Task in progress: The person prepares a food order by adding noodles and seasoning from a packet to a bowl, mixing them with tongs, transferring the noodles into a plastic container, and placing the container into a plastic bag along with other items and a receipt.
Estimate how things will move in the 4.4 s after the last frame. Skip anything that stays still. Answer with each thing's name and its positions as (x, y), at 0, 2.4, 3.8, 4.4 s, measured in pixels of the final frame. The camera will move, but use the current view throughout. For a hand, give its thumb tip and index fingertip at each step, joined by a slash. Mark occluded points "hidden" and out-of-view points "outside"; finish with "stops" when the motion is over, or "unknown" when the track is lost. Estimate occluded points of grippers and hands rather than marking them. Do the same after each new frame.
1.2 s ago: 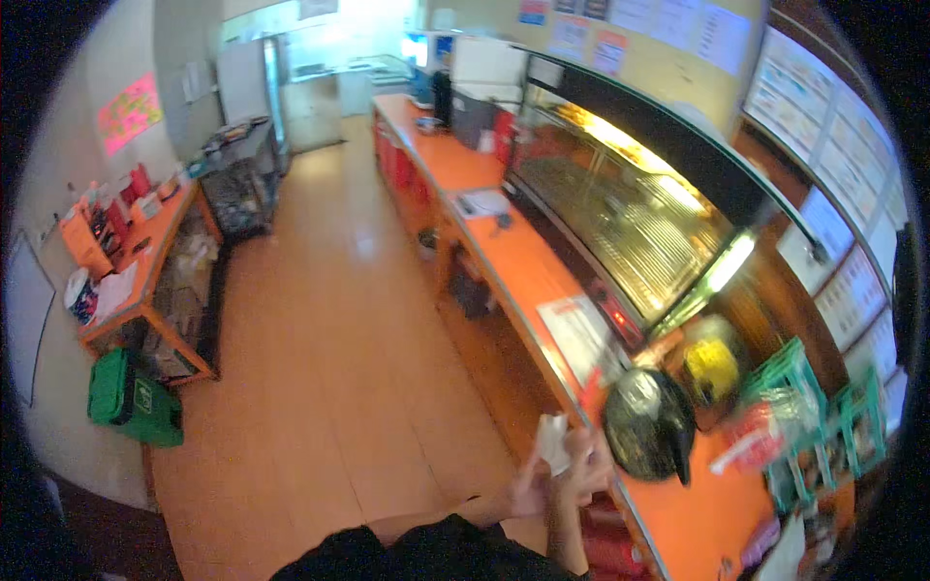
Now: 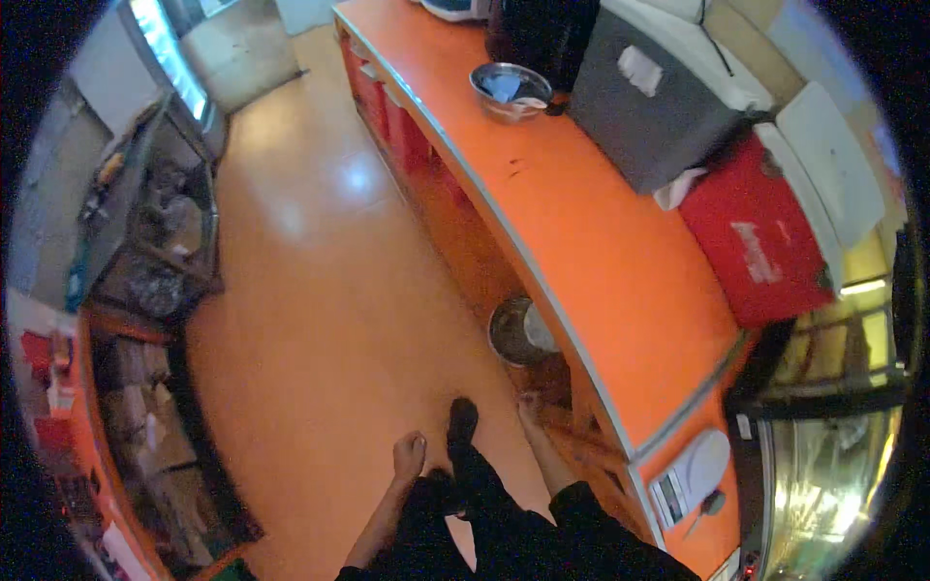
steel mixing bowl: (520, 331) (293, 147) outside outside
metal tongs: hidden (283, 136) outside outside
crumpled white tissue: (539, 328) (238, 136) outside outside
left hand: (423, 438)/(423, 445) (244, 161)/(258, 165) outside outside
right hand: (524, 392)/(524, 392) (304, 108)/(312, 109) outside outside

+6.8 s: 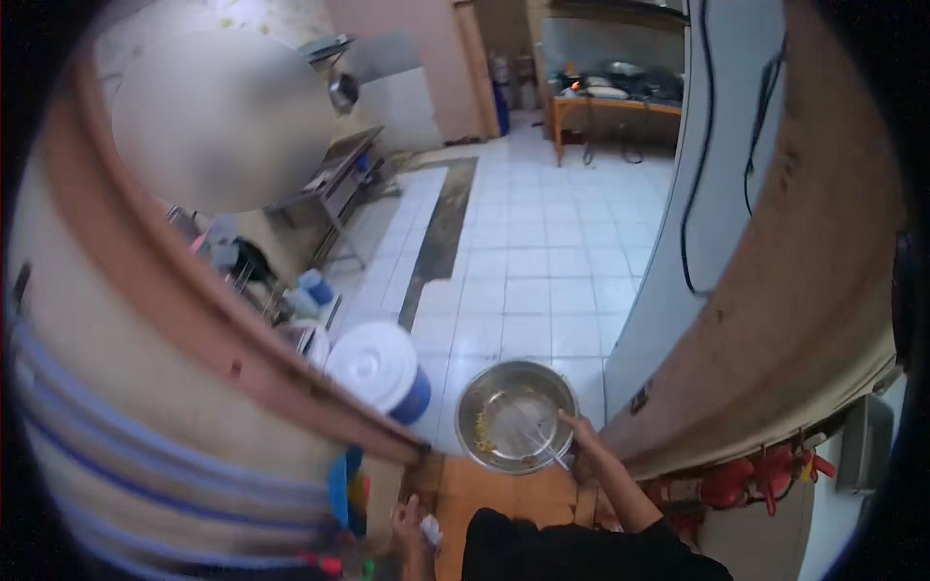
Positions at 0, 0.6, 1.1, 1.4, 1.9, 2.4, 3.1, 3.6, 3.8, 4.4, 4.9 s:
steel mixing bowl: (516, 417) (581, 297) (644, 233) (686, 239) (731, 221) (756, 238) (773, 267) (794, 279) (800, 278) (812, 244) (802, 227)
metal tongs: (538, 439) (580, 311) (641, 240) (680, 243) (727, 223) (751, 236) (770, 262) (786, 255) (791, 252) (807, 244) (797, 226)
crumpled white tissue: (430, 530) (490, 286) (581, 230) (615, 209) (652, 186) (731, 209) (800, 300) hidden hidden hidden hidden
left hand: (416, 495)/(414, 510) (487, 271)/(483, 286) (515, 202)/(519, 212) (647, 171)/(638, 177) (656, 177)/(654, 181) (734, 202)/(733, 205) (802, 299)/(803, 298) (807, 290)/(804, 292) (818, 238)/(811, 240) (782, 122)/(782, 123) (785, 134)/(782, 133)
right hand: (565, 413)/(561, 423) (611, 307)/(603, 315) (659, 246)/(650, 253) (694, 248)/(688, 256) (737, 228)/(732, 235) (760, 242)/(754, 247) (772, 266)/(768, 273) (793, 272)/(787, 279) (806, 279)/(800, 285) (813, 245)/(809, 250) (803, 226)/(798, 229)

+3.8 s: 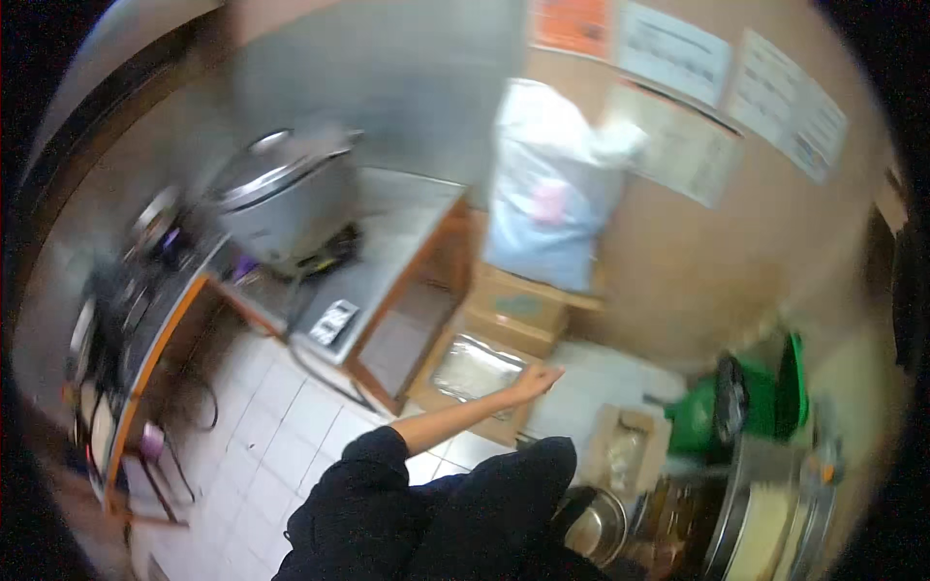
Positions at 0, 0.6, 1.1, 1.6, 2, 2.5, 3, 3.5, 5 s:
steel mixing bowl: (589, 526) (559, 410) (502, 417) (498, 401) (504, 405) (539, 412) (532, 353) hidden (109, 504)
metal tongs: (527, 498) (547, 426) (488, 429) (487, 412) (493, 416) (527, 422) hidden hidden (108, 501)
steel rice cooker lid: (276, 163) (276, 163) (257, 173) (244, 138) (250, 165) (260, 171) (266, 175) (271, 191) (271, 191)
left hand: (562, 369)/(544, 390) (229, 151)/(234, 147) (273, 146)/(266, 155) (254, 98)/(247, 106) (259, 128)/(250, 135) (269, 138)/(259, 146) (272, 146)/(261, 154) (255, 144)/(251, 138) (122, 507)/(128, 524)
right hand: (612, 542)/(601, 538) (574, 442)/(564, 444) (510, 443)/(499, 443) (507, 442)/(490, 442) (518, 444)/(497, 444) (547, 454)/(531, 453) (527, 365)/(524, 366) (430, 283)/(429, 290) (109, 492)/(108, 483)

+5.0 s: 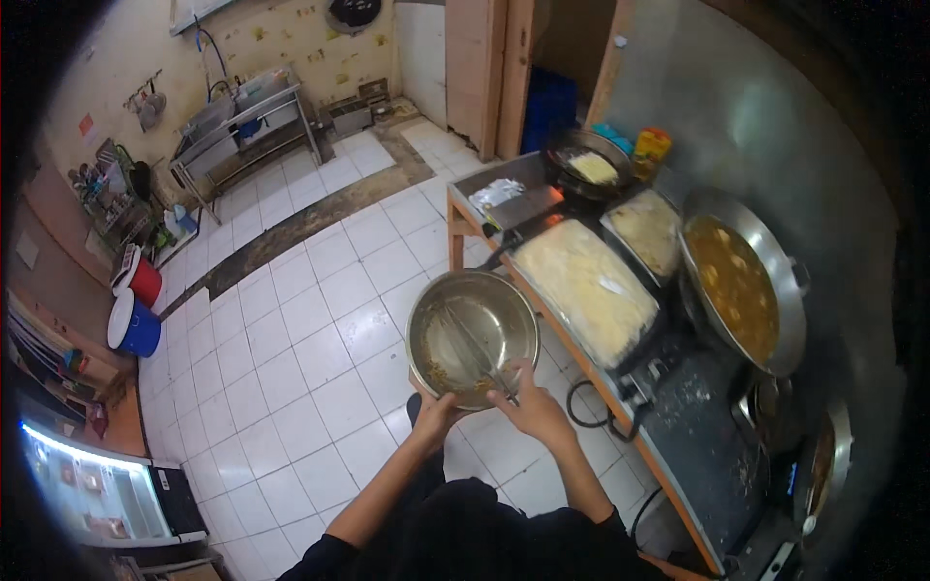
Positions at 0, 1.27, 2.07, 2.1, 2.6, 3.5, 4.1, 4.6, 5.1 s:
steel mixing bowl: (472, 338) (469, 163) (497, 186) (496, 186) (497, 187) (483, 168) (472, 168) (476, 152) (496, 123)
metal tongs: (475, 353) (615, 175) (609, 159) (608, 156) (526, 254) (549, 225) (596, 184) (608, 186) (608, 181)
left hand: (459, 398)/(430, 367) (440, 166)/(438, 161) (476, 169)/(479, 179) (476, 167)/(478, 178) (467, 172)/(475, 180) (448, 160)/(461, 161) (439, 162)/(444, 160) (444, 149)/(449, 147) (463, 124)/(469, 120)
right hand: (491, 394)/(520, 366) (632, 184)/(638, 190) (621, 156)/(629, 162) (619, 154)/(628, 160) (497, 255)/(507, 264) (530, 222)/(535, 247) (588, 185)/(594, 193) (603, 190)/(610, 197) (605, 188)/(610, 193)

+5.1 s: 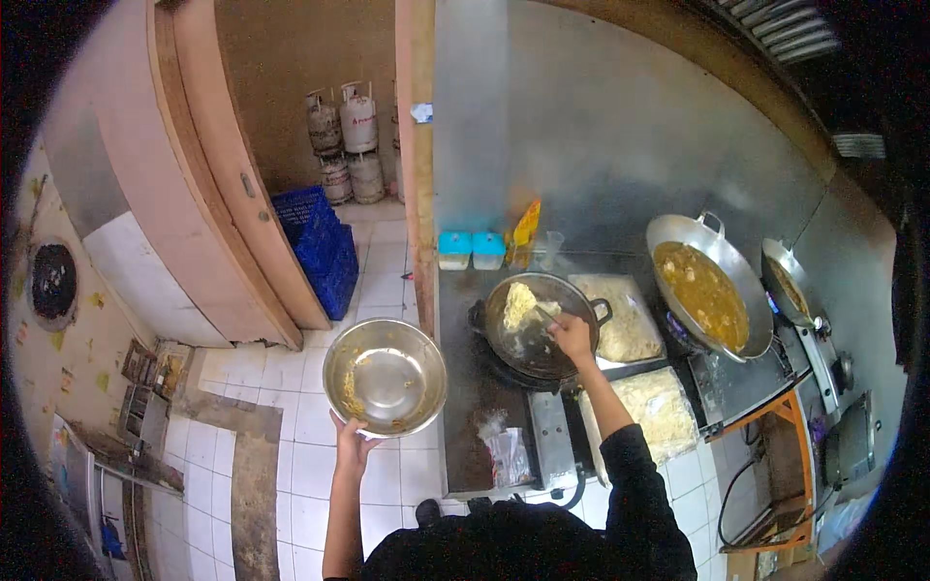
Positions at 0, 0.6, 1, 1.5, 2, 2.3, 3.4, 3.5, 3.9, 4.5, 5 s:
steel mixing bowl: (384, 376) (421, 309) (449, 295) (507, 291) (483, 290) (477, 287) (459, 275) (470, 275) (507, 281) (497, 283) (479, 271)
metal tongs: (545, 315) (558, 319) (567, 313) (556, 268) (570, 260) (565, 342) (556, 313) (567, 293) (561, 231) (587, 315) (541, 325)
left hand: (362, 425)/(343, 399) (396, 343)/(372, 331) (425, 323)/(397, 308) (490, 300)/(466, 287) (460, 308)/(439, 295) (454, 304)/(429, 292) (440, 294)/(410, 283) (450, 292)/(419, 280) (491, 297)/(463, 281) (476, 301)/(450, 284) (458, 288)/(436, 279)
right hand: (552, 326)/(559, 327) (571, 328)/(571, 333) (579, 327)/(584, 328) (578, 277)/(584, 274) (604, 277)/(611, 267) (580, 353)/(584, 347) (569, 317)/(572, 312) (581, 308)/(585, 307) (583, 250)/(588, 250) (616, 320)/(618, 312) (548, 336)/(554, 332)

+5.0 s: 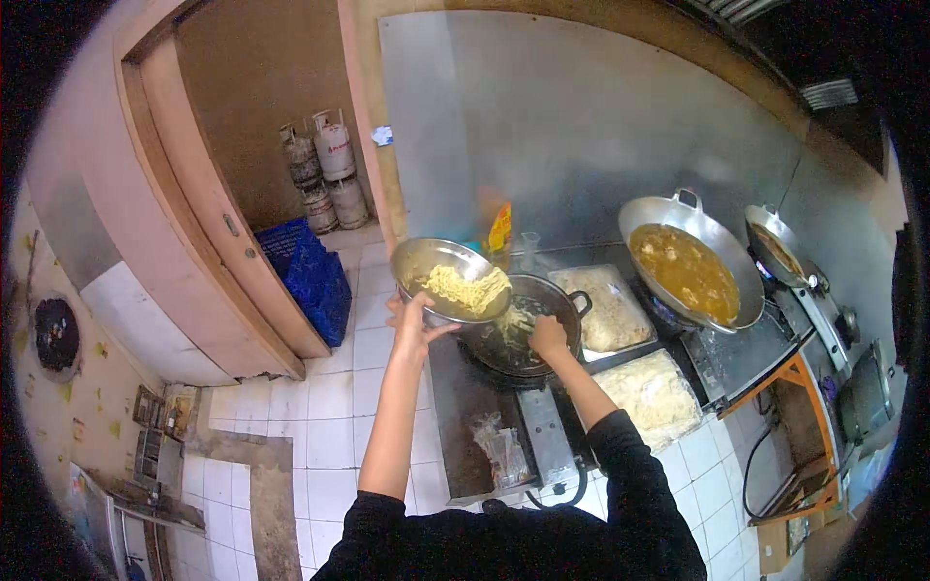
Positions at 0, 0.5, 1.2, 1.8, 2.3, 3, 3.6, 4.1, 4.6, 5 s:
steel mixing bowl: (450, 280) (442, 272) (476, 283) (466, 282) (452, 277) (449, 274) (463, 294) (443, 320) (406, 357) (393, 398)
metal tongs: (525, 325) (523, 311) (526, 235) (577, 296) (520, 336) (525, 304) (534, 267) (539, 326) stops
left hand: (430, 299)/(411, 293) (422, 295)/(407, 285) (461, 303)/(437, 291) (445, 304)/(423, 296) (433, 299)/(411, 292) (426, 299)/(408, 293) (442, 323)/(425, 313) (432, 363)/(410, 352) (403, 412)/(371, 400) (390, 448)/(358, 437)
right hand: (533, 335)/(538, 330) (530, 323)/(535, 318) (553, 246)/(558, 243) (603, 296)/(605, 293) (528, 337)/(532, 334) (539, 315)/(546, 313) (566, 281)/(564, 272) (553, 336)/(563, 332) (568, 322)/(572, 317) (555, 334)/(554, 333)

